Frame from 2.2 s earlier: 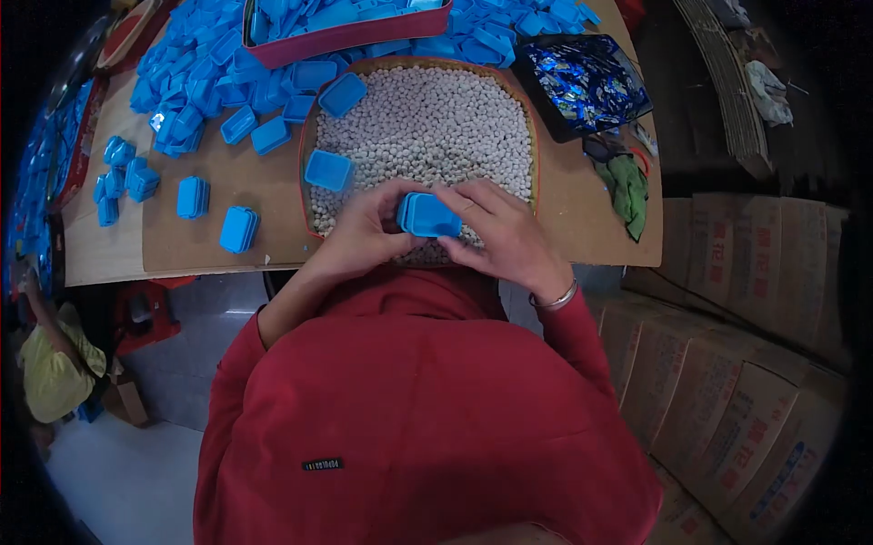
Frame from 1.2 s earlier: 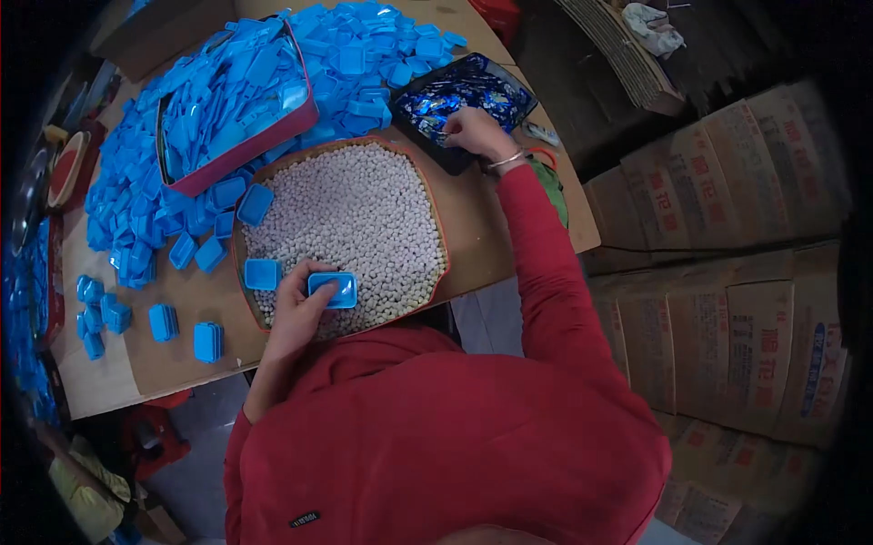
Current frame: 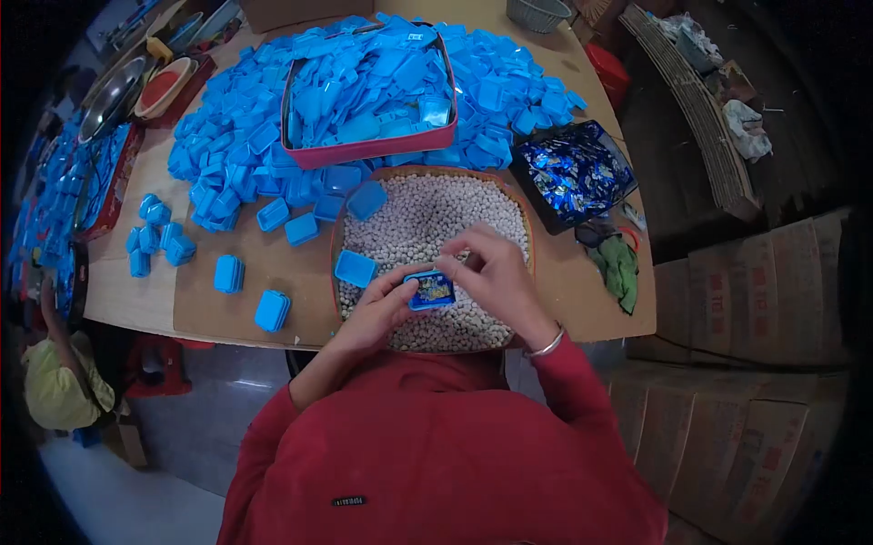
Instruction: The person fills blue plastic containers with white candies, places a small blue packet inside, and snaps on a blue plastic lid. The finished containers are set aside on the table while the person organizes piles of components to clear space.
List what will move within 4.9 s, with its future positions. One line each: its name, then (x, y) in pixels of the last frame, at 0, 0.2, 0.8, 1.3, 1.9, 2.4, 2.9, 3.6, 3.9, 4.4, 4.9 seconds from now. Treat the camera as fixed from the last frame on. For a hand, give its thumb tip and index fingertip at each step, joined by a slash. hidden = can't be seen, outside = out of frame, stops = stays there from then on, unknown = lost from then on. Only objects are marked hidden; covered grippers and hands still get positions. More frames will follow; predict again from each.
blue plastic container: (430, 290) (420, 293) (410, 296) (409, 295) (427, 285) (431, 298) stops
small blue foil packet: (432, 290) (423, 290) (411, 292) (410, 292) (427, 285) hidden hidden hidden hidden hidden hidden
blue lid with tabs: hidden hidden (474, 204) (447, 189) (458, 252) (432, 298) (432, 300) (430, 300) (430, 301) (432, 310) (432, 312)
blue lid with tabs: hidden hidden (443, 167) (454, 176) (491, 234) stops
blue lid with tabs: hidden hidden (417, 144) (393, 191) stops
left hand: (417, 280)/(433, 266) (428, 294)/(428, 276) (424, 296)/(420, 279) (421, 298)/(418, 279) (432, 311)/(429, 267) (436, 319)/(436, 280) (435, 320)/(435, 279) (434, 321)/(434, 280) (435, 322)/(435, 282) (429, 314)/(437, 281) (429, 317)/(432, 275)
right hand: (444, 262)/(450, 253) (424, 131)/(435, 128) (479, 225)/(479, 220) (448, 196)/(465, 182) (465, 273)/(468, 257) (449, 316)/(441, 295) (452, 317)/(447, 301) (447, 319)/(442, 300) (446, 321)/(442, 301) (448, 314)/(448, 280) (444, 311)/(443, 284)

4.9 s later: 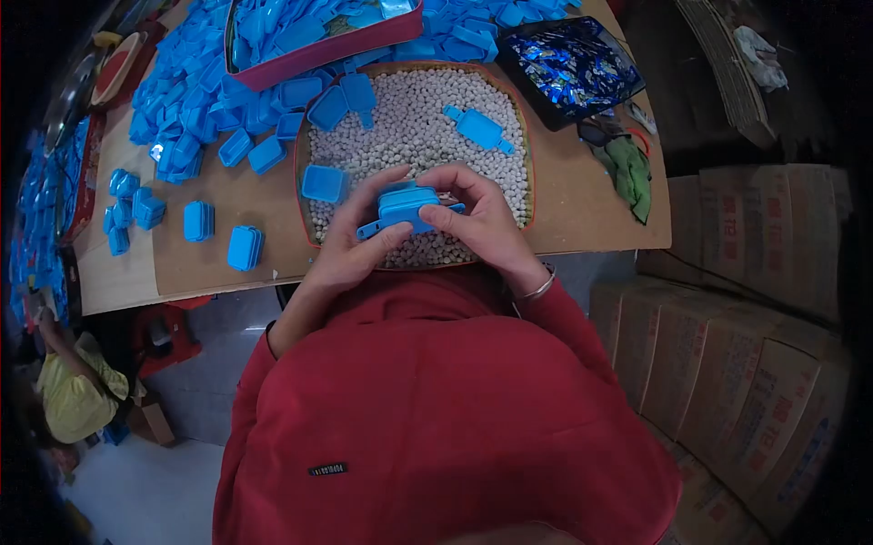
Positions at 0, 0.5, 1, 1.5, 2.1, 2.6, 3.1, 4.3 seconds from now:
blue plastic container: (408, 204) (407, 185) (395, 201) (367, 198) (381, 215) (387, 218) (390, 231) (366, 242)
blue lid with tabs: (409, 219) (408, 205) (400, 206) (386, 209) (411, 212) (409, 214) (417, 228) (397, 240)
left hand: (406, 225)/(406, 176) (401, 216)/(390, 160) (417, 210)/(404, 178) (381, 214)/(372, 175) (399, 231)/(397, 190) (408, 226)/(404, 198) (402, 230)/(396, 201) (390, 262)/(378, 182)
right hand: (423, 217)/(420, 185) (408, 219)/(424, 161) (396, 237)/(411, 189) (414, 210)/(409, 168) (416, 211)/(422, 206) (417, 210)/(426, 211) (416, 223)/(419, 215) (397, 237)/(400, 228)

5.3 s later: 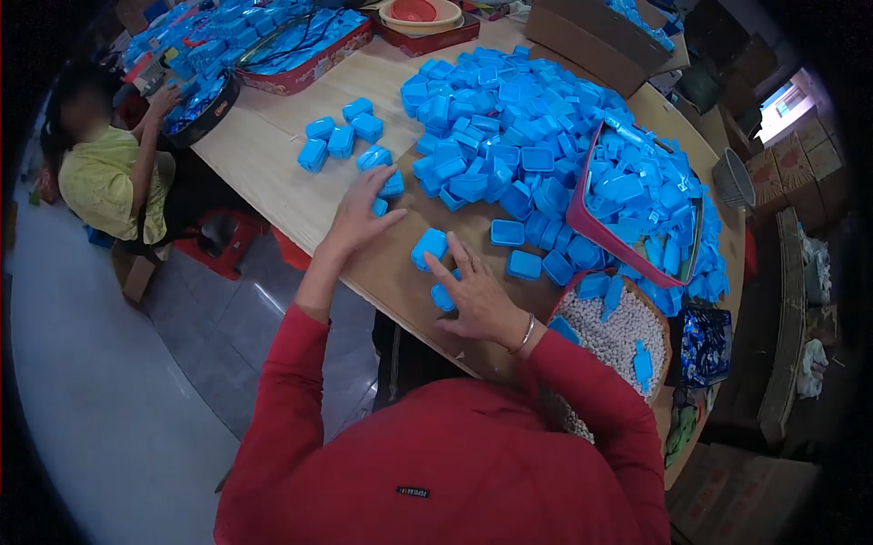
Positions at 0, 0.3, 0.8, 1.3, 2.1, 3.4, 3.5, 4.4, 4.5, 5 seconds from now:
blue plastic container: (378, 207) (368, 222) (360, 200) (360, 200) (342, 171) hidden hidden hidden hidden hidden
blue lid with tabs: (379, 204) (370, 221) (364, 201) (364, 201) (345, 176) hidden hidden hidden hidden hidden
closed blue container: (443, 294) (435, 283) (426, 270) (425, 268) (369, 167) hidden hidden hidden hidden hidden
closed blue container: (430, 248) (429, 248) (416, 243) (414, 241) (370, 146) hidden hidden hidden hidden hidden
closed blue container: (390, 184) (379, 192) (359, 155) (359, 155) (349, 145) hidden hidden hidden hidden hidden
closed blue container: (374, 159) (374, 159) (374, 159) (374, 159) (385, 130) hidden hidden hidden hidden hidden
closed blue container: (312, 154) (312, 154) (312, 154) (312, 154) (313, 148) (315, 90) (315, 90) hidden hidden hidden
closed blue container: (341, 142) (341, 142) (342, 127) (341, 122) (340, 116) (340, 71) (340, 71) hidden hidden hidden
closed blue container: (321, 129) (321, 129) (321, 129) (321, 129) (317, 121) (310, 75) (310, 75) hidden hidden hidden
closed blue container: (367, 127) (367, 127) (367, 127) (367, 127) (370, 113) (363, 59) (363, 59) hidden hidden hidden
closed blue container: (357, 109) (357, 109) (357, 109) (357, 109) (359, 97) (363, 50) (363, 50) hidden hidden hidden
bunch of empty blue containers: (475, 161) (475, 161) (475, 161) (475, 161) (475, 161) (457, 200) (455, 205) (472, 226) stops
blue plastic container: hidden hidden hidden hidden hidden (417, 118) (423, 125) (449, 96) (444, 97) (588, 358)
left hand: (398, 206)/(391, 163) (374, 196)/(361, 173) (345, 146)/(346, 138) (358, 147)/(351, 134) (343, 154)/(296, 132) (414, 119)/(400, 84) (435, 111)/(423, 88) (448, 98)/(436, 93) (437, 92)/(430, 87) (591, 351)/(608, 347)
right hand: (443, 316)/(427, 255) (432, 304)/(426, 251) (420, 288)/(411, 232) (420, 285)/(410, 232) (353, 188)/(375, 119) (458, 117)/(477, 123) (461, 133)/(480, 135) (614, 370)/(622, 365) (616, 393)/(626, 384) (605, 393)/(611, 385)

